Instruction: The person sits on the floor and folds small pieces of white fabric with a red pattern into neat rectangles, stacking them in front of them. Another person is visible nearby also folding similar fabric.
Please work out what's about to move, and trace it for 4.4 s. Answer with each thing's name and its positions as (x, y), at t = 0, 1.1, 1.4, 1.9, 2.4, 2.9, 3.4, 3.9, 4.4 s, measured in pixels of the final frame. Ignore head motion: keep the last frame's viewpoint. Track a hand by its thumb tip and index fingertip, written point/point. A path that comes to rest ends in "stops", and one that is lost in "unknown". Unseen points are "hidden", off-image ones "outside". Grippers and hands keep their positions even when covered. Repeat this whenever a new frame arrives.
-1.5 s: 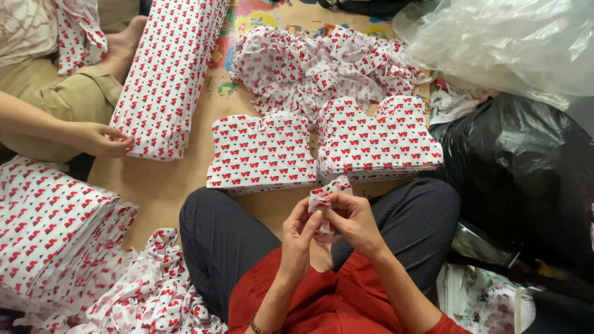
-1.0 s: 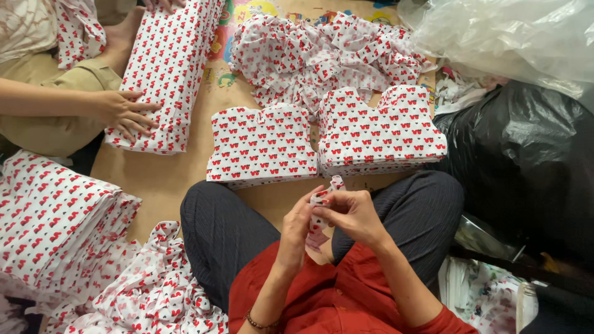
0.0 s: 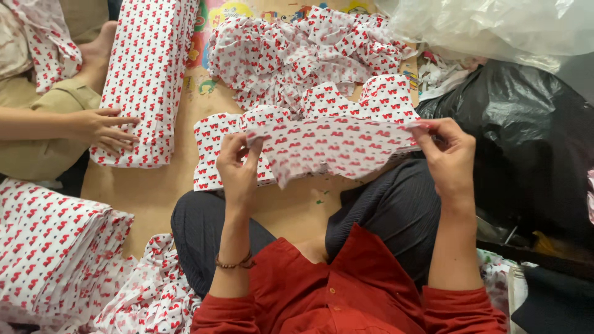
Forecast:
white fabric piece with red pattern: (334, 147) (245, 146) stops
white fabric piece with red pattern and deep neckline: hidden hidden hidden hidden hidden (354, 52) (323, 151) (277, 212) (275, 260)
left hand: (261, 138)/(261, 138) (200, 177)/(199, 170) (200, 185)/(201, 180) (213, 159)/(210, 153) (271, 122)/(260, 105) (270, 123)/(258, 107) (284, 185)/(308, 164) (261, 249)/(263, 232) (224, 298)/(228, 281)
right hand: (409, 127)/(416, 123) (289, 166)/(285, 161) (295, 169)/(290, 168) (317, 206)/(317, 196) (344, 58)/(345, 57) (353, 52)/(355, 46) (317, 174)/(313, 163) (293, 170)/(289, 165) (319, 227)/(317, 214)

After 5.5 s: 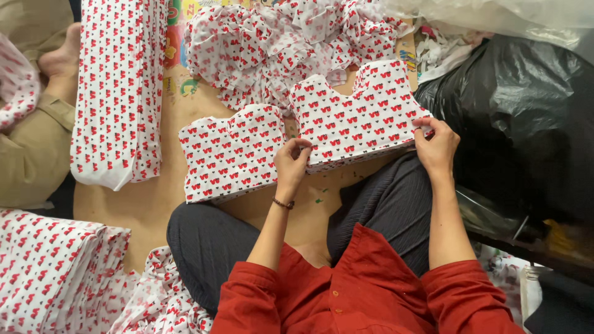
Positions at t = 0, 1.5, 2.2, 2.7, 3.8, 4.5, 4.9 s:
bunch of red-patterned fabric pieces: hidden hidden outside (300, 241) (290, 242) stops
white fabric piece with red pattern: hidden hidden hidden hidden (308, 233) (299, 233) (252, 258)
left hand: (309, 151)/(311, 145) (243, 153)/(230, 133) (249, 157)/(232, 134) (277, 230)/(274, 214) (272, 222)/(286, 218) (297, 251)/(299, 241) (198, 286)/(196, 267)
right hand: (418, 131)/(414, 123) (264, 83)/(279, 39) outside (346, 203)/(341, 187) (331, 208)/(324, 208) (332, 217)/(327, 200) (310, 219)/(316, 204)

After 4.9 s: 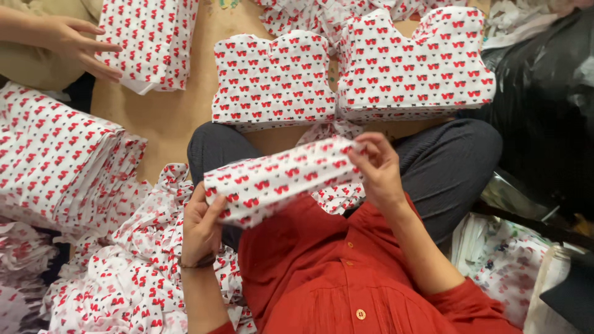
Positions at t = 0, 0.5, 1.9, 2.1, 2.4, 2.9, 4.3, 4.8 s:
white fabric piece with red pattern: (283, 178) (249, 70) (271, 76) stops
white fabric piece with red pattern: hidden hidden hidden hidden (335, 158) (330, 191) (314, 145) (298, 133)
left hand: (221, 195)/(221, 177) (186, 77)/(176, 69) (244, 122)/(242, 118) (309, 152)/(310, 145) (337, 179)/(334, 143) (332, 213)/(342, 162) (262, 147)/(266, 132) (228, 127)/(227, 128)
right hand: (347, 155)/(357, 140) (314, 56)/(315, 34) (334, 156)/(347, 154) (335, 154)/(342, 157) (342, 163)/(357, 168) (329, 189)/(326, 187) (347, 157)/(355, 117) (370, 129)/(365, 115)

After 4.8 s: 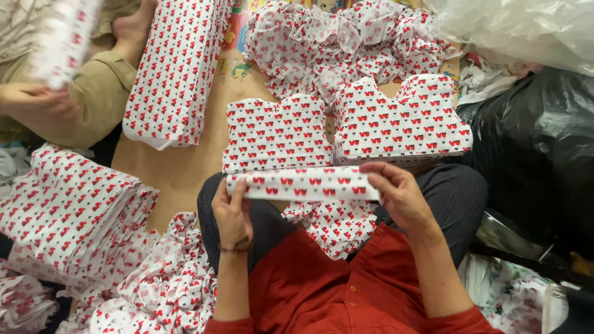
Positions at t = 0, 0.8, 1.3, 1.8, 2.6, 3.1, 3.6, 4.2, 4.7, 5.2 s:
white fabric piece with red pattern: (304, 184) (275, 109) (272, 126) (275, 140) (275, 140) (275, 140) (275, 140) (275, 140) (275, 140) hidden
white fabric piece with red pattern: hidden hidden hidden hidden (315, 192) (328, 224) (305, 212) (291, 213) (263, 117) (272, 134)
left hand: (243, 180)/(242, 180) (203, 125)/(202, 120) (223, 164)/(229, 162) (228, 170)/(226, 168) (316, 206)/(311, 203) (308, 223)/(322, 215) (326, 244)/(321, 215) (240, 203)/(230, 205) (203, 130)/(206, 131) (226, 161)/(219, 156)
right hand: (368, 179)/(362, 167) (326, 119)/(326, 106) (320, 158)/(318, 155) (331, 180)/(325, 159) (333, 227)/(330, 210) (328, 294)/(321, 282) (325, 227)/(313, 221) (358, 207)/(366, 191) (316, 124)/(311, 112) (319, 158)/(315, 150)

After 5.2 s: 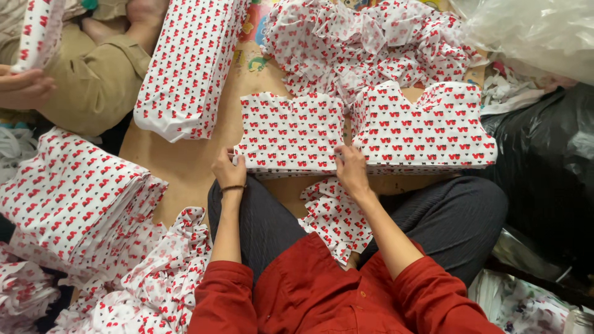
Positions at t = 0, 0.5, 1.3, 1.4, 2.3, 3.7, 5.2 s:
white fabric piece with red pattern: hidden hidden (545, 263) (541, 262) (574, 285) hidden (317, 139)
left hand: (241, 157)/(234, 151) (311, 193)/(314, 188) (325, 219)/(339, 207) (330, 222)/(339, 215) (336, 225)/(342, 226) (275, 198)/(272, 197) (246, 166)/(244, 165)
right hand: (336, 160)/(333, 152) (350, 208)/(355, 197) (376, 206)/(374, 216) (391, 204)/(387, 212) (367, 215)/(360, 212) (389, 193)/(393, 182) (343, 174)/(336, 169)

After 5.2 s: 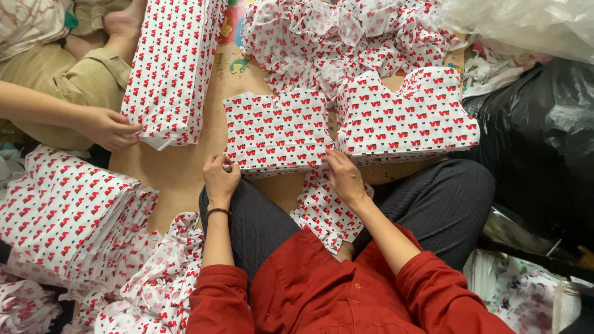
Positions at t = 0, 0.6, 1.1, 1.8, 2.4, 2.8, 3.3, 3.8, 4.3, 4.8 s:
white fabric piece with red pattern: hidden hidden (326, 206) (322, 234) (304, 214) (267, 116) (276, 127) stops
left hand: (232, 167)/(230, 166) (244, 171)/(240, 167) (343, 239)/(324, 195) (317, 228)/(307, 222) (242, 206)/(242, 200) (203, 127)/(203, 126) (224, 158)/(228, 157) (238, 163)/(232, 161) (326, 215)/(322, 207) (322, 214)/(319, 207)
right hand: (329, 166)/(321, 162) (331, 205)/(337, 193) (317, 208)/(314, 207) (329, 225)/(324, 221) (360, 189)/(355, 184) (344, 115)/(333, 109) (324, 158)/(312, 150) (350, 184)/(342, 171) (342, 201)/(353, 185) (344, 191)/(354, 184)

